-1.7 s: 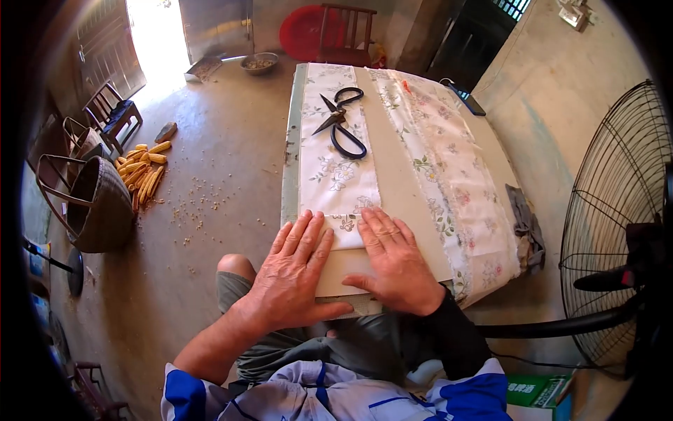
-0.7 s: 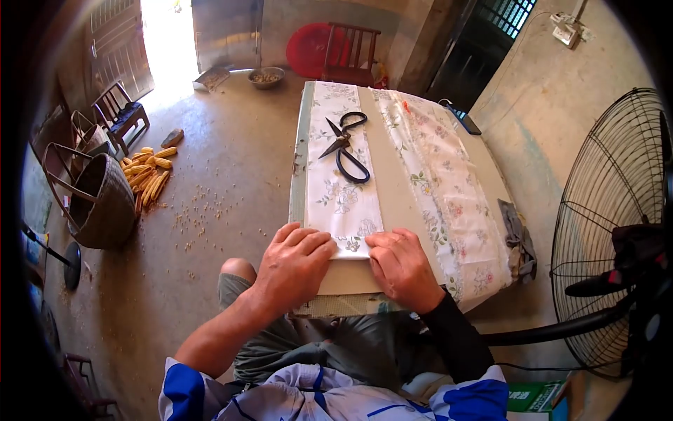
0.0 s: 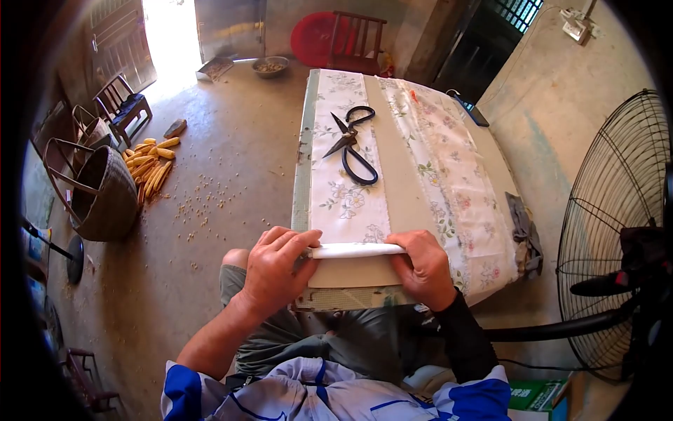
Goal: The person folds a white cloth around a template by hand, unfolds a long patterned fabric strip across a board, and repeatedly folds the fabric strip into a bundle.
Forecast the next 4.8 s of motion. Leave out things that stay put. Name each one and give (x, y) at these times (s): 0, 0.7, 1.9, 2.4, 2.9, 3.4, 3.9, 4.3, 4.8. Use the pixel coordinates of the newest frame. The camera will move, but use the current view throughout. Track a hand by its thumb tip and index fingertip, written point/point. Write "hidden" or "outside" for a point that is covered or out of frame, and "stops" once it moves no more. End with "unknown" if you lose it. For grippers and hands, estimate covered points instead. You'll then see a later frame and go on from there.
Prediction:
white floral fabric strip with folded end: (348, 200) (348, 199) (350, 196) (351, 197) (347, 196) (333, 186) (335, 173) (340, 167) (355, 172)
black-handled scissors: (349, 138) (349, 138) (349, 138) (349, 138) (349, 138) (349, 138) (334, 102) (347, 84) (352, 89)
left hand: (312, 257)/(317, 235) (318, 237)/(305, 198) (320, 234)/(312, 232) (396, 284)/(396, 233) (361, 295)/(343, 225) (359, 294)/(343, 225) (358, 292)/(343, 225) (360, 293)/(344, 227) (361, 284)/(347, 229)
right hand: (395, 255)/(392, 238) (387, 236)/(404, 207) (341, 288)/(370, 221) (364, 273)/(376, 222) (350, 285)/(377, 222) (360, 196)/(362, 171) (356, 123)/(353, 118) (357, 102)/(360, 96) (395, 247)/(388, 231)

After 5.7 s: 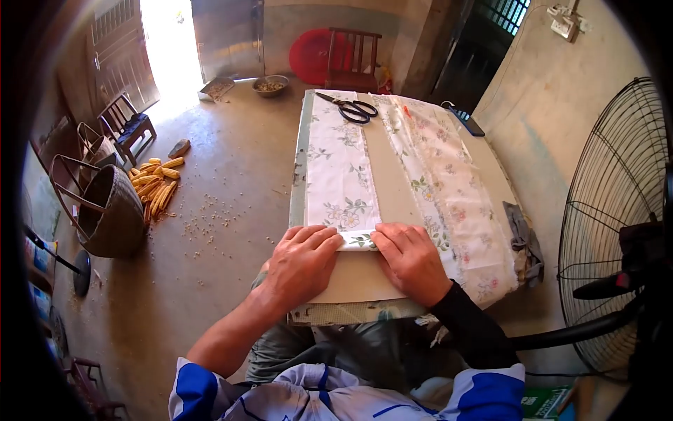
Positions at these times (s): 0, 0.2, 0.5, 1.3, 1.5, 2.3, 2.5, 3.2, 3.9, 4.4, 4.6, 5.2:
left hand: (333, 253)/(339, 239) (328, 252)/(335, 238) (318, 249)/(324, 237) (312, 248)/(300, 220) (313, 247)/(299, 217) (312, 246)/(309, 243) (313, 246)/(311, 242) (320, 251)/(318, 238) (356, 295)/(332, 230) (342, 302)/(327, 234) (346, 302)/(328, 233) (340, 276)/(327, 234)
right hand: (384, 254)/(378, 237) (383, 247)/(378, 235) (383, 247)/(378, 235) (377, 245)/(389, 213) (374, 243)/(390, 211) (370, 245)/(383, 214) (316, 287)/(331, 235) (339, 289)/(363, 229) (343, 287)/(361, 230) (316, 318)/(333, 248) (338, 316)/(359, 252) (368, 261)/(368, 238)

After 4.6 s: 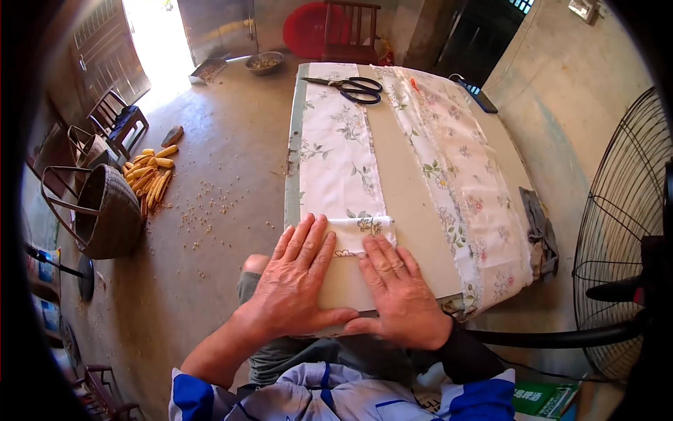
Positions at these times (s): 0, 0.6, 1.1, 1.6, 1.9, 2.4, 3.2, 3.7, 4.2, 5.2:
left hand: (352, 312)/(329, 233) (344, 283)/(328, 235) (324, 250)/(328, 233) (327, 277)/(333, 264) (309, 270)/(313, 250) (307, 248)/(296, 218) (308, 243)/(292, 222) (310, 247)/(296, 224) (352, 261)/(348, 206) (346, 298)/(321, 221)
right hand: (343, 329)/(364, 255) (376, 266)/(375, 240) (372, 248)/(371, 238) (386, 264)/(378, 252) (390, 258)/(384, 240) (383, 239)/(399, 206) (378, 237)/(394, 201) (323, 298)/(341, 228) (344, 280)/(368, 217) (311, 321)/(328, 241)

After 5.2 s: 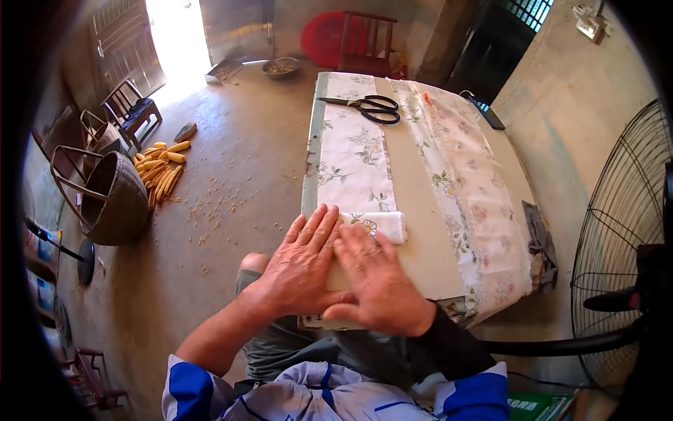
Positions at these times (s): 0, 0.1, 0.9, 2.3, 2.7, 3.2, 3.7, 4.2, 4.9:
white floral fabric strip with folded end: (354, 181) (357, 180) (355, 182) (356, 205) (355, 199) stops
left hand: (355, 294)/(336, 220) (356, 296)/(337, 220) (357, 293)/(336, 220) (330, 280)/(334, 265) (323, 264)/(323, 243) (325, 253)/(313, 218) (323, 252)/(322, 244) (326, 255)/(322, 252) (409, 298)/(401, 237)
right hand: (322, 313)/(344, 238) (320, 322)/(342, 244) (380, 288)/(394, 245) (402, 275)/(396, 261) (399, 261)/(406, 229) (390, 247)/(412, 213) (395, 247)/(408, 217) (336, 301)/(358, 234) (372, 281)/(380, 231)

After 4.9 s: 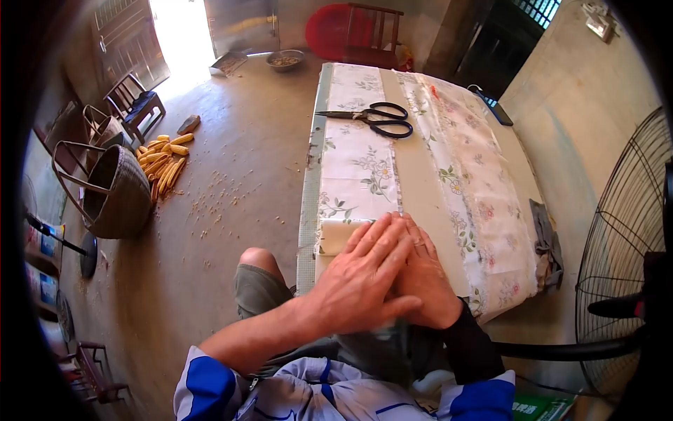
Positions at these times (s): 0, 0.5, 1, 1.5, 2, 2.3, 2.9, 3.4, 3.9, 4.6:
left hand: (411, 299)/(404, 236) (358, 313)/(338, 231) (357, 315)/(340, 231) (354, 313)/(340, 231) (348, 263)/(341, 229) (335, 245)/(343, 228) (323, 265)/(329, 250) (323, 244)/(317, 212) (324, 239)/(311, 201) (327, 241)/(311, 207)
right hand: (374, 279)/(383, 228) (362, 292)/(388, 227) (336, 335)/(363, 262) (376, 311)/(399, 260) (396, 255)/(392, 243) (395, 244)/(392, 231) (404, 263)/(401, 247) (398, 243)/(417, 209) (394, 239)/(417, 205) (311, 293)/(338, 222)

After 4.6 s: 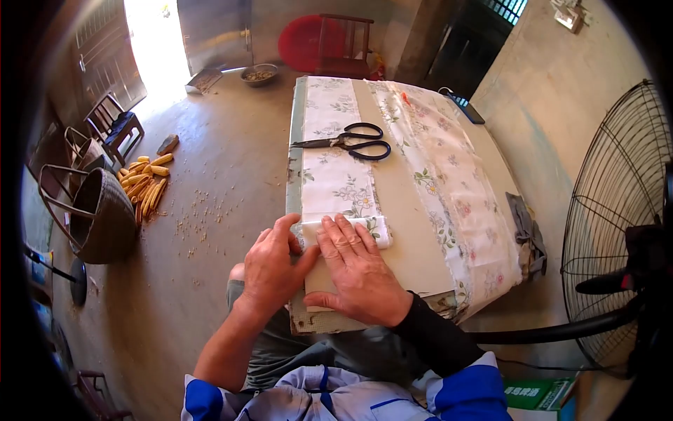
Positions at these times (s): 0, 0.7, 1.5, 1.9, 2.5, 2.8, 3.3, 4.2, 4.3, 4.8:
white floral fabric strip with folded end: (339, 194) (342, 195) (338, 195) (342, 196) (339, 193) (337, 193) (337, 198) (337, 212) stops
left hand: (313, 249)/(296, 218) (368, 279)/(366, 230) (345, 301)/(320, 229) (344, 303)/(322, 228) (341, 280)/(321, 228) (336, 264)/(322, 227) (321, 254)/(327, 237) (307, 269)/(305, 252) (307, 263)/(306, 246) (308, 252)/(297, 222)
right hand: (303, 300)/(322, 231) (345, 283)/(370, 224) (323, 310)/(341, 238) (337, 327)/(361, 257) (375, 270)/(374, 242) (375, 250)/(371, 239) (375, 250)/(375, 248) (388, 258)/(388, 233) (386, 254)/(389, 226) (378, 245)/(398, 211)

